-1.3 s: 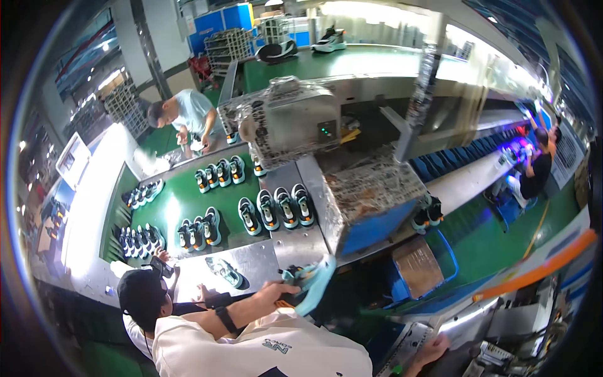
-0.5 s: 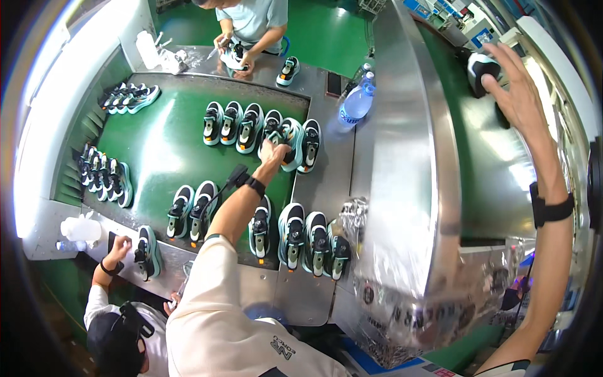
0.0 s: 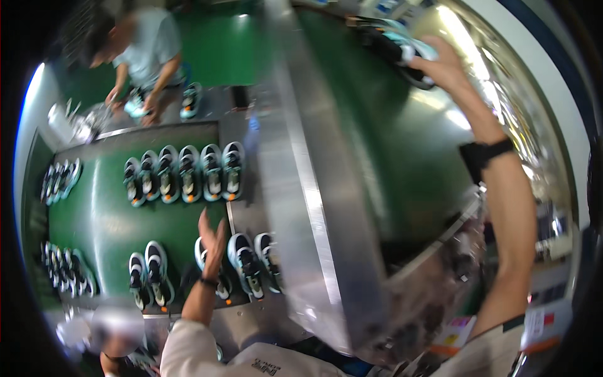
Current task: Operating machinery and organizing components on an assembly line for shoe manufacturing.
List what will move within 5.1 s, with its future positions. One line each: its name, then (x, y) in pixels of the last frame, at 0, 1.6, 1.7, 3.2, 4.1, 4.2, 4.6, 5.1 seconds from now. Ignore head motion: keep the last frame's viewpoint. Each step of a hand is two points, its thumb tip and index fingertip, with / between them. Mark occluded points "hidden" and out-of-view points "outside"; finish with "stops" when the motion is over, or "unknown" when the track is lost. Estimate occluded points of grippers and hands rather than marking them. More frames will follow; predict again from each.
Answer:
black and turquoise sneaker: (396, 49) outside outside outside stops
black and turquoise sneaker: hidden outside outside outside (179, 271) (180, 265) (188, 260) (199, 266)
black and turquoise sneaker: (383, 33) (383, 33) (383, 33) (383, 33) (383, 33) (383, 33) (393, 31) (423, 54)
left hand: (225, 222)/(210, 210) outside outside outside (189, 285)/(173, 276) (193, 282)/(175, 274) (200, 280)/(180, 267) (211, 287)/(193, 270)
right hand: (411, 60)/(422, 41) outside outside outside (509, 159)/(515, 140) (475, 93)/(470, 64) (414, 27)/(385, 8) (447, 71)/(446, 47)

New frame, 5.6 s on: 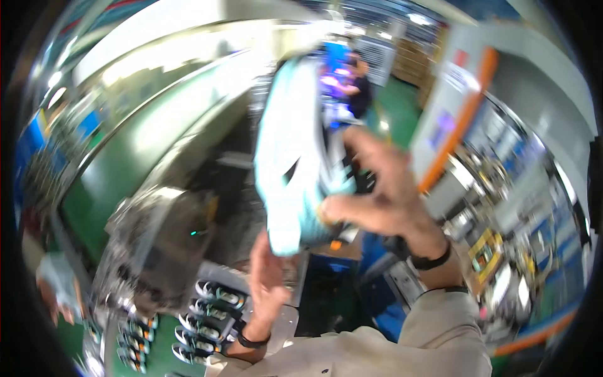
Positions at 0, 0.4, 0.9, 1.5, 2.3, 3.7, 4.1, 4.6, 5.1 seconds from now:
black and turquoise sneaker: (301, 156) (454, 257) (487, 298) (496, 287) (491, 273) (276, 215) (292, 215) (471, 275) (511, 331)
black and turquoise sneaker: hidden hidden hidden hidden hidden hidden hidden (510, 276) (487, 258)
left hand: (293, 294)/(275, 237) (442, 272)/(440, 255) (482, 294)/(483, 300) (487, 286)/(489, 288) (475, 296)/(467, 276) (275, 261)/(270, 263) (267, 259)/(263, 259) (436, 268)/(432, 266) (479, 267)/(471, 256)
right hand: (324, 201)/(326, 150) (463, 284)/(469, 260) unknown

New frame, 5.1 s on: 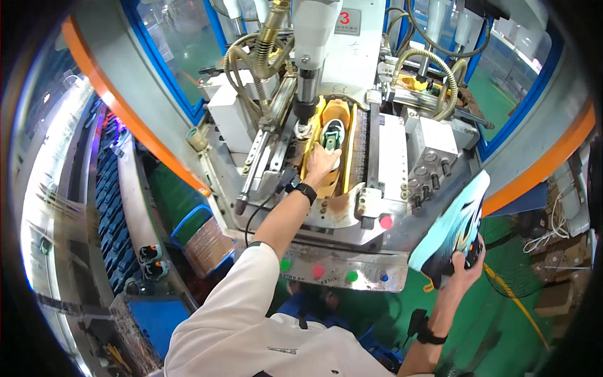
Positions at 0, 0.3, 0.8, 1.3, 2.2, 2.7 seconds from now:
black and turquoise sneaker: (452, 231) (448, 209) (336, 143) (307, 158) hidden hidden
black and turquoise sneaker: (332, 141) (327, 135) (240, 219) (189, 306) outside outside
left hand: (339, 153)/(320, 148) (328, 149)/(318, 139) (240, 253)/(243, 237) (209, 327)/(207, 320) outside outside
right hand: (459, 250)/(474, 233) (457, 218)/(472, 204) (337, 129)/(348, 126) (282, 204)/(279, 197) (127, 257)/(126, 255) (118, 263)/(121, 255)

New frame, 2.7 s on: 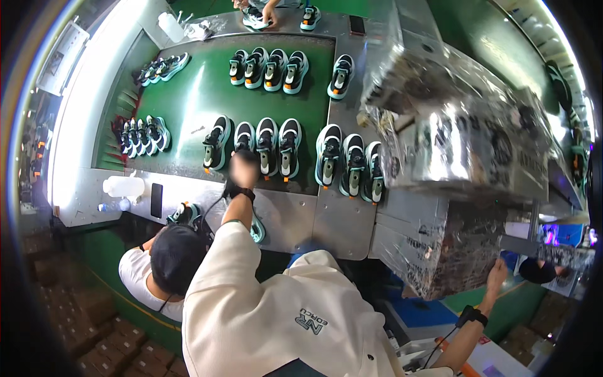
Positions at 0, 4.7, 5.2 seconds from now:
black and turquoise sneaker: (244, 144) (260, 292) (260, 292)
right hand: (502, 258)/(500, 259) (494, 229)/(498, 223) (493, 230)/(499, 223)

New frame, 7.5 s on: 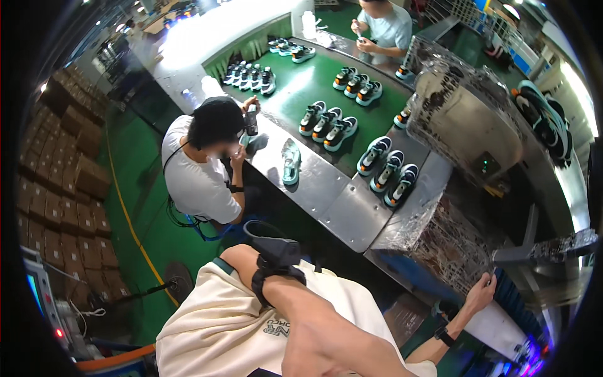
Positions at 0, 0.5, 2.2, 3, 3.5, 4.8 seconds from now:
black and turquoise sneaker: hidden hidden hidden (192, 12) (177, 29) (292, 121)
left hand: outside (334, 363)/(406, 335) (176, 49)/(162, 42) (197, 20)/(181, 19) (244, 143)/(252, 148) (282, 127)/(284, 117)
right hand: (488, 273)/(494, 274) (486, 278)/(489, 279) (501, 287)/(500, 295) (461, 229)/(469, 233) (476, 240)/(483, 247) (455, 251)/(462, 259)

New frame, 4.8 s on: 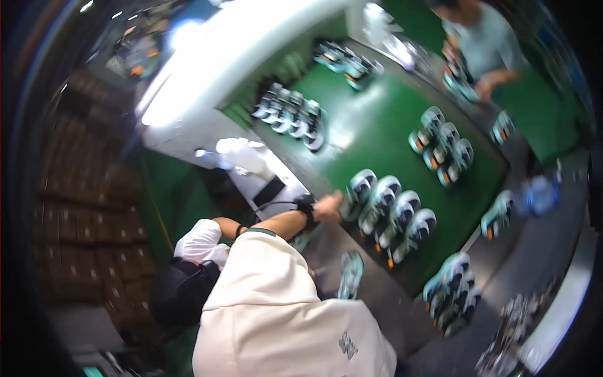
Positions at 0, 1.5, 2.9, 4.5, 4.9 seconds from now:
black and turquoise sneaker: (356, 195) (375, 207) stops
black and turquoise sneaker: (143, 62) hidden (217, 30) (156, 55) (157, 50)
left hand: (343, 210)/(345, 191) (275, 262)/(301, 254) (268, 109)/(266, 94) (158, 52)/(150, 55) (349, 234)/(369, 237)
right hand: outside outside outside (220, 160)/(233, 149) (417, 333)/(424, 337)

